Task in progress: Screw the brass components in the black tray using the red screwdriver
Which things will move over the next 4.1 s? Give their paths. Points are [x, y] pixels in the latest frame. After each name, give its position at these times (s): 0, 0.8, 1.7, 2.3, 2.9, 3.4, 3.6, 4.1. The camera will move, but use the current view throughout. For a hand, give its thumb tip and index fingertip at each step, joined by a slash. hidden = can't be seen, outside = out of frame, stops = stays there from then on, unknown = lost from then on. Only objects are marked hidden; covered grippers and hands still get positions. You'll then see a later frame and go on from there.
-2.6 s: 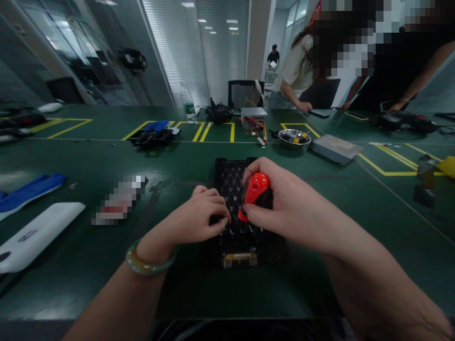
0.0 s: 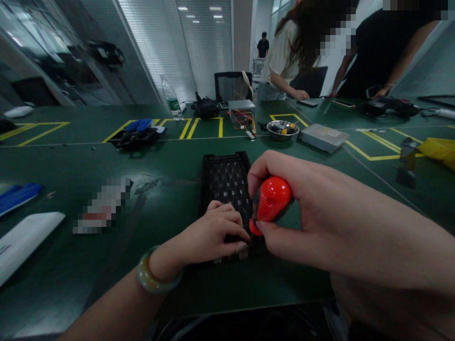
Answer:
red and black screwdriver: [265, 207] [263, 201] [252, 197] [256, 195] [258, 197] [274, 179] [280, 161] [232, 167]
left hand: [246, 248]/[249, 245] [249, 248]/[248, 244] [250, 248]/[249, 244] [251, 250]/[250, 244] [250, 251]/[251, 242] [251, 251]/[250, 245] [252, 254]/[255, 243] [211, 188]/[215, 188]
right hand: [262, 223]/[260, 201] [254, 213]/[253, 182] [241, 209]/[240, 177] [243, 208]/[242, 166] [248, 211]/[245, 176] [264, 182]/[269, 155] [269, 158]/[285, 132] [232, 172]/[225, 164]

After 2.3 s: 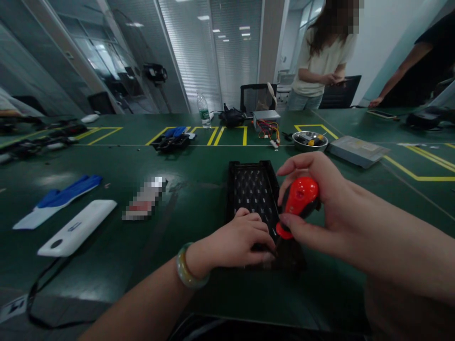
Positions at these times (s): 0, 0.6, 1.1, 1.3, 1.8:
red and black screwdriver: [294, 207] [296, 209] [317, 194] [323, 177] [262, 176]
left hand: [276, 262]/[274, 255] [276, 263]/[276, 253] [276, 262]/[275, 257] [277, 266]/[280, 255] [238, 194]/[241, 194]
right hand: [280, 218]/[280, 177] [284, 221]/[283, 187] [307, 196]/[311, 170] [312, 173]/[329, 149] [262, 181]/[256, 173]

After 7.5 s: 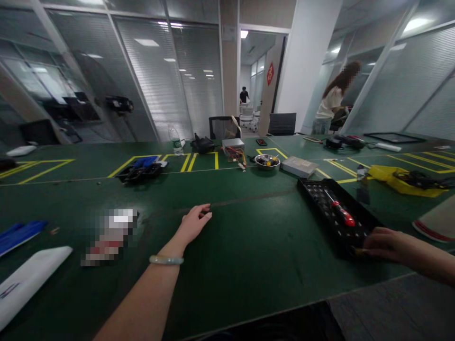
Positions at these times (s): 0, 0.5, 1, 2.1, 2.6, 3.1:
black plastic tray: [340, 214] [341, 214] [338, 211] [342, 215] [306, 216] [236, 230]
brass-colored connector board: [365, 252] [361, 248] [358, 245] [355, 230] stops
right hand: [366, 248]/[365, 252] [377, 234]/[366, 235] [348, 245]/[357, 248] [362, 216]/[366, 213] [321, 221]/[326, 223] [255, 233]/[259, 230]

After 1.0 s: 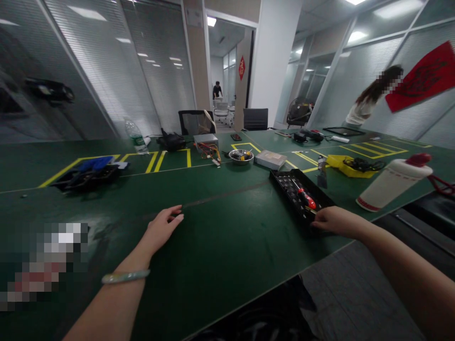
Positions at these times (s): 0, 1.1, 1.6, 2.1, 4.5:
black plastic tray: [303, 197] [307, 200] [277, 205] [211, 228] [209, 226]
brass-colored connector board: [318, 224] [317, 212] [317, 212] [317, 212] [221, 244]
left hand: [182, 214]/[180, 207] [182, 214]/[181, 207] [182, 212]/[181, 207] [179, 208]/[182, 201] [198, 250]/[197, 247]
right hand: [311, 225]/[318, 227] [321, 200]/[324, 196] [290, 208]/[294, 209] [230, 228]/[235, 224] [221, 237]/[214, 229]

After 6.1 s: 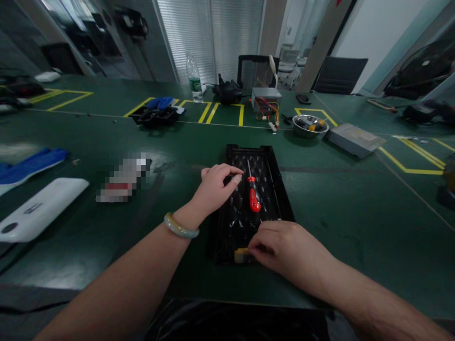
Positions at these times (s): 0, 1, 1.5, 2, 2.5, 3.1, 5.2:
red and black screwdriver: [253, 190] [253, 190] [253, 190] [253, 190] [253, 190] [253, 190] [317, 196]
right hand: [253, 248]/[253, 252] [254, 247]/[253, 252] [252, 248]/[255, 253] [257, 248]/[256, 253] [255, 248]/[255, 253] [250, 249]/[254, 253] [342, 190]/[327, 174]

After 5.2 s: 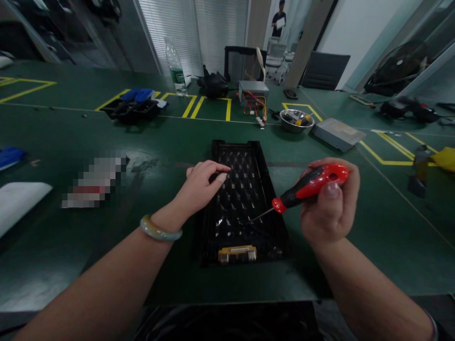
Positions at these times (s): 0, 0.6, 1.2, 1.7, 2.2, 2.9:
red and black screwdriver: [301, 190] [296, 190] [294, 192] [309, 195] [291, 215] [295, 242]
left hand: [224, 175]/[229, 172] [236, 201]/[234, 202] [249, 252]/[245, 251] [233, 226]/[236, 227] [227, 228]/[229, 235] [228, 228]/[231, 233]
right hand: [324, 184]/[311, 168] [317, 184]/[306, 167] [315, 186]/[305, 168] [346, 188]/[328, 168] [321, 221]/[310, 191] [328, 274]/[316, 219]

